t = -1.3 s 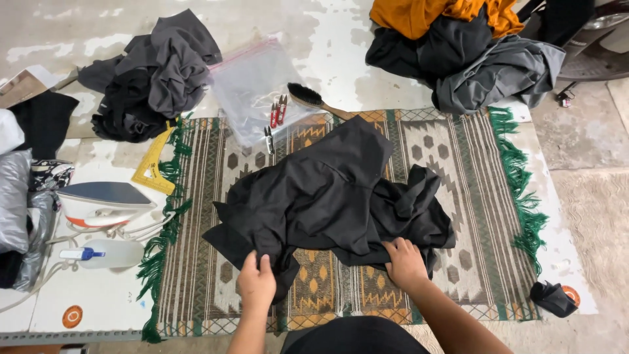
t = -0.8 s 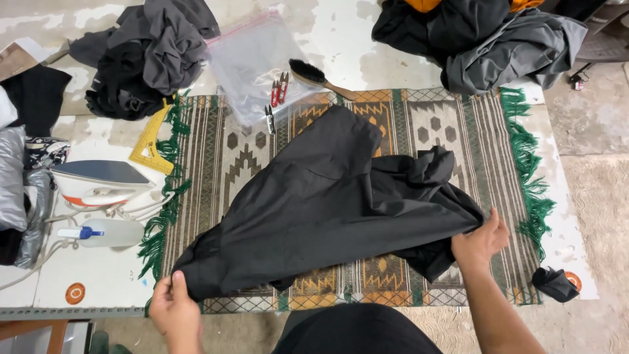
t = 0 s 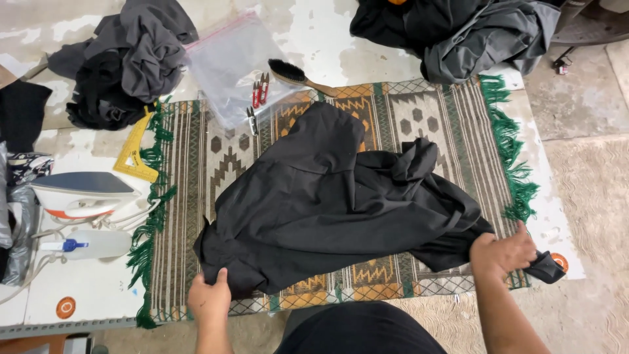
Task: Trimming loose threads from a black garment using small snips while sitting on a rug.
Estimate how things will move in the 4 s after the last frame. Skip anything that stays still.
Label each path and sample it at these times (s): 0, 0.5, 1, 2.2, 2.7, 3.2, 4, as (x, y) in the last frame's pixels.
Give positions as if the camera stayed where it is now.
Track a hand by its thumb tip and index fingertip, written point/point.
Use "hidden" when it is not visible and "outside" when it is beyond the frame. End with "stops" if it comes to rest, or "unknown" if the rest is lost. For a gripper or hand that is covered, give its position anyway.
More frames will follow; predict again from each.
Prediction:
black button shirt: (334, 211) (335, 215) (336, 215) (325, 230) (326, 241) (322, 239) (326, 261)
left hand: (222, 268)/(206, 275) (315, 230)/(307, 208) (293, 214)/(293, 213) (258, 238)/(267, 223) (273, 282)/(263, 301) outside/(391, 136) (288, 236)/(276, 225)
right hand: (492, 240)/(522, 226) (369, 252)/(364, 246) (374, 219)/(375, 210) (360, 220)/(358, 188) (345, 231)/(343, 226) (344, 209)/(345, 187) (372, 260)/(375, 260)

